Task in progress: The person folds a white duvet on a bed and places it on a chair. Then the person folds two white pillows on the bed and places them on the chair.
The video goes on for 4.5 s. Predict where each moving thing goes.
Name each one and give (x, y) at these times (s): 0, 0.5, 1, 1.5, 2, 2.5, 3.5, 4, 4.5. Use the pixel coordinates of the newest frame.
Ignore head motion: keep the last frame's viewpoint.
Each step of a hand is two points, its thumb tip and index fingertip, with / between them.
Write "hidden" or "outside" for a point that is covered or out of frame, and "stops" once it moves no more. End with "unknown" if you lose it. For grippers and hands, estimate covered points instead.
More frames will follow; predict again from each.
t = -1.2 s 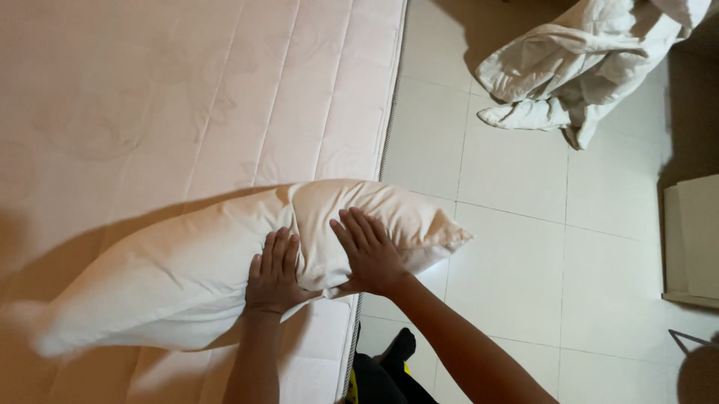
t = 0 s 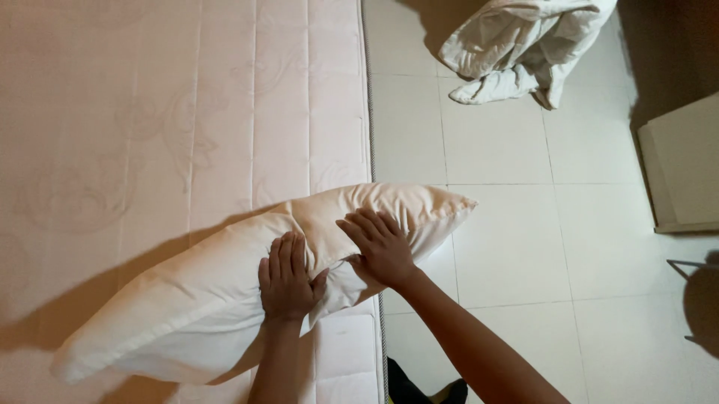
white pillow: (267, 281) (268, 278) (262, 283) (264, 280) (274, 288) (279, 280) (587, 166) (667, 92) (688, 14)
left hand: (326, 265)/(298, 233) (323, 265)/(305, 233) (330, 265)/(312, 230) (337, 270)/(318, 227) (334, 265)/(328, 235) (331, 260)/(323, 232) (593, 150)/(619, 122) (688, 67)/outside (708, 6)/outside
right hand: (346, 256)/(341, 220) (343, 255)/(339, 221) (347, 260)/(344, 227) (348, 262)/(345, 231) (352, 261)/(351, 231) (349, 252)/(348, 224) (639, 152)/(652, 130) outside outside

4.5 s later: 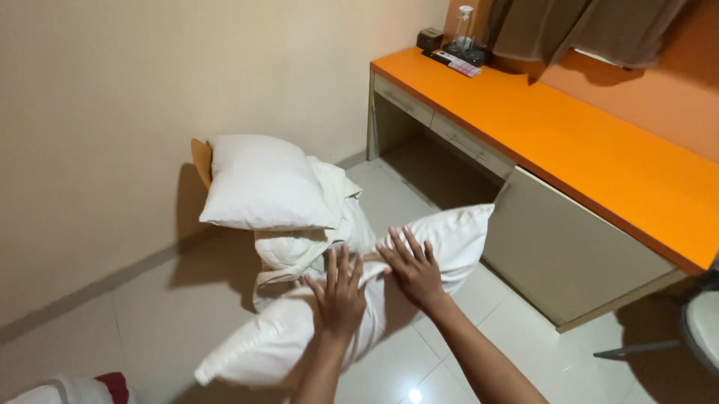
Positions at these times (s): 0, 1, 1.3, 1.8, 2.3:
white pillow: (351, 301) (292, 169) (240, 172) (236, 199) (237, 200)
left hand: (365, 277)/(362, 254) (274, 140)/(266, 127) (206, 142)/(199, 132) (187, 181)/(176, 179) (224, 193)/(210, 178)
right hand: (382, 267)/(378, 242) (279, 124)/(265, 107) (212, 128)/(202, 111) (225, 184)/(227, 167) (226, 190)/(225, 174)

